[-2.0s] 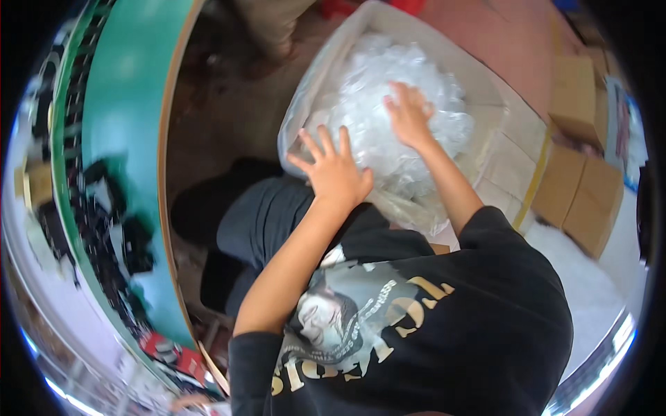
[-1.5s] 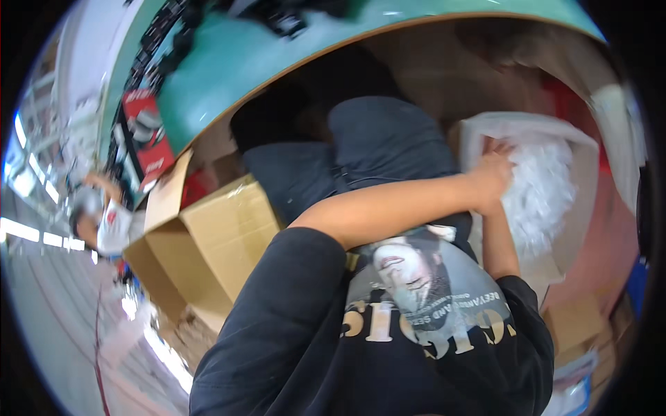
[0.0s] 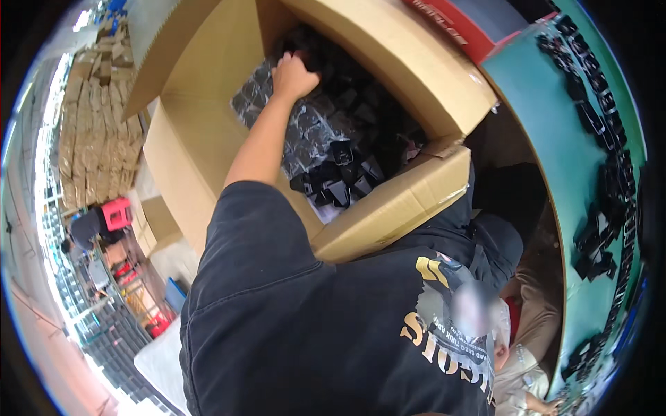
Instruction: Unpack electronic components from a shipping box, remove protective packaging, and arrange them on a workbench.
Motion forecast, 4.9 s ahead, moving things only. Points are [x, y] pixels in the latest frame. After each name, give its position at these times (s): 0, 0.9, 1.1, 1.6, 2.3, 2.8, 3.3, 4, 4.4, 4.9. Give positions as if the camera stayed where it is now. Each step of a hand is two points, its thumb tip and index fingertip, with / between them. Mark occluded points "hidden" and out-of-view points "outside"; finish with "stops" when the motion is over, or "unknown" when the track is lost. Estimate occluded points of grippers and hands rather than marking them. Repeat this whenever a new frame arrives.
bunch of clear plastic wrappers: [297, 120] [299, 140] [305, 135] [309, 130] [305, 127] [295, 112] [279, 104] [270, 96] [254, 99] [260, 103]
left hand: [303, 70]/[300, 64] [323, 122]/[322, 123] [310, 108]/[313, 112] [316, 110]/[316, 112] [310, 102]/[308, 97] [296, 89]/[294, 91] [273, 76]/[269, 80] [259, 68]/[258, 69] [238, 78]/[240, 78] [250, 76]/[250, 75]
right hand: [499, 346]/[502, 341] [494, 217]/[491, 213] stops

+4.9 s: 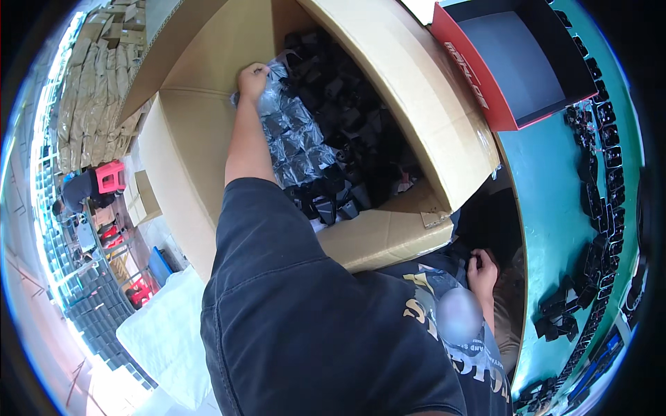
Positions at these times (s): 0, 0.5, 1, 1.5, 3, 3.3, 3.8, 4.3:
bunch of clear plastic wrappers: [268, 96] [269, 120] [275, 117] [273, 114] [279, 138] [290, 151] [298, 136] [297, 169]
left hand: [262, 68]/[262, 66] [272, 93]/[274, 89] [273, 87]/[272, 83] [271, 86]/[271, 83] [289, 115]/[290, 115] [300, 134]/[298, 123] [298, 111]/[289, 117] [308, 143]/[313, 143]

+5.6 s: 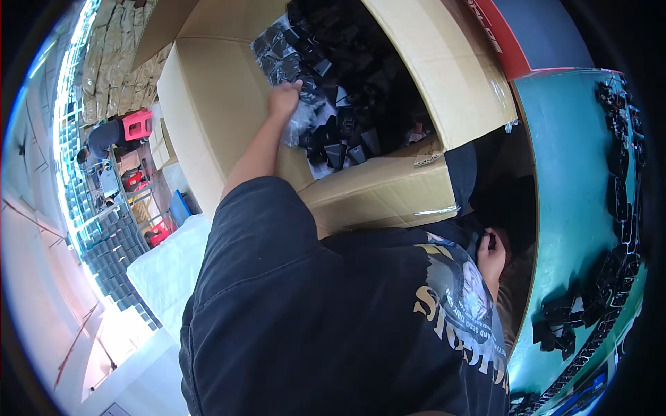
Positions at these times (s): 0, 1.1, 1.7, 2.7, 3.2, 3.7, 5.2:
bunch of clear plastic wrappers: [298, 121] [294, 88] [284, 79] [289, 68] [277, 58] [276, 59] [258, 71]
left hand: [303, 93]/[296, 97] [291, 62]/[286, 68] [284, 55]/[279, 57] [285, 48]/[285, 49] [269, 37]/[267, 35] [271, 37]/[268, 37] [258, 52]/[253, 51]

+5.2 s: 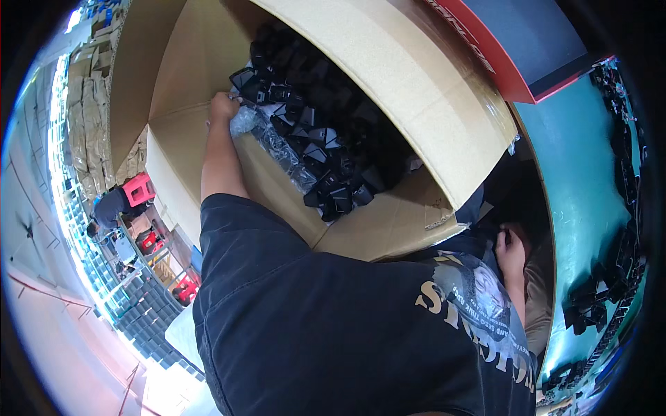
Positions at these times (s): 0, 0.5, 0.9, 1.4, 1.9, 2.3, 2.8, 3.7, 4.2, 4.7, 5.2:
bunch of clear plastic wrappers: [242, 119] [243, 131] [251, 130] [253, 152] [250, 158] [267, 161] [278, 186] [286, 231] [445, 342] [462, 277] hidden
left hand: [237, 99]/[232, 100] [244, 102]/[247, 99] [248, 111]/[249, 106] [262, 127]/[262, 123] [262, 133]/[265, 129] [271, 138]/[273, 134] [297, 170]/[287, 162] [306, 181]/[310, 155] [449, 340]/[456, 343] [476, 350]/[484, 357] [558, 312]/[587, 320]
right hand: [500, 233]/[500, 227] [502, 231]/[502, 226] [503, 232]/[502, 227] [503, 233]/[501, 227] [502, 234]/[501, 228] [502, 233]/[501, 226] [503, 234]/[502, 227] [505, 296]/[520, 282] [453, 347]/[459, 340] [459, 277]/[462, 275] [450, 330]/[466, 327]

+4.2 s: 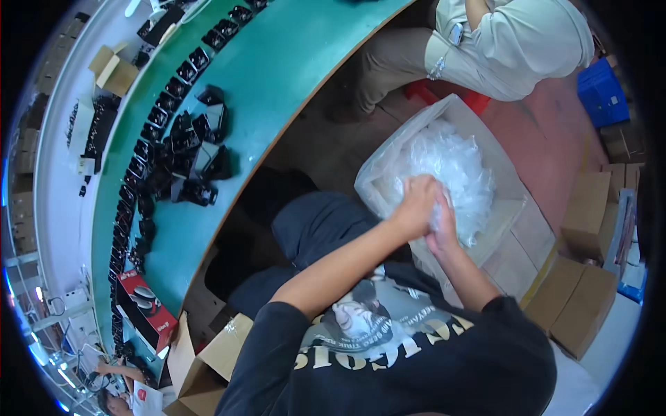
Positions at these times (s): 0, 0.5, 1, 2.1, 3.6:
bunch of clear plastic wrappers: [432, 206] [402, 182] hidden hidden hidden
pile of black plastic housings: [191, 151] [191, 151] [191, 151] [191, 141] [189, 122]
left hand: [428, 201]/[428, 185] [355, 210]/[355, 191] [248, 146]/[197, 137] [219, 157]/[175, 154] [179, 172]/[156, 164]
right hand: [433, 189]/[424, 182] [401, 188]/[402, 180] [443, 179]/[429, 157] [241, 110]/[216, 86] [208, 108]/[189, 92]

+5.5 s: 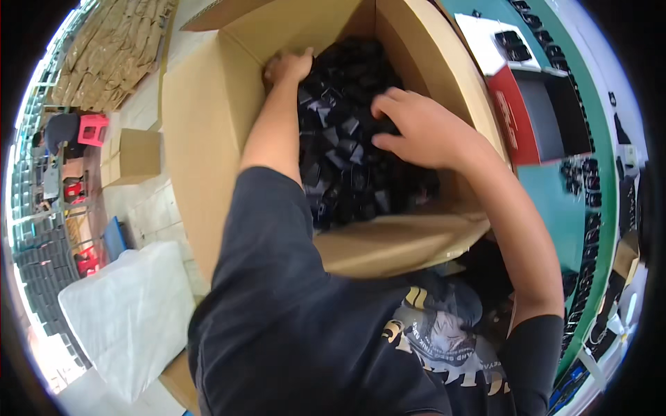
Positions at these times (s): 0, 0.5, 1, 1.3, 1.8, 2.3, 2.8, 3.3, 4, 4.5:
handful of black plastic housings: [338, 73] [315, 68] [323, 63] [320, 64] [332, 40] [591, 233] [569, 290] [567, 285] hidden hidden
left hand: [303, 62]/[281, 65] [292, 56]/[290, 70] [307, 57]/[304, 62] [316, 57]/[309, 58] [328, 16]/[318, 17] [599, 188]/[597, 148] [561, 250]/[572, 234] [550, 253]/[560, 229] [292, 40]/[275, 37] [332, 59]/[324, 54]
right hand: [386, 143]/[385, 126] [332, 45]/[352, 50] [332, 46]/[341, 48] [331, 46]/[335, 49] [349, 19]/[351, 23] [598, 203]/[596, 178] [560, 273]/[569, 270] [545, 273]/[561, 279] [385, 112]/[389, 109] [346, 66]/[358, 61]

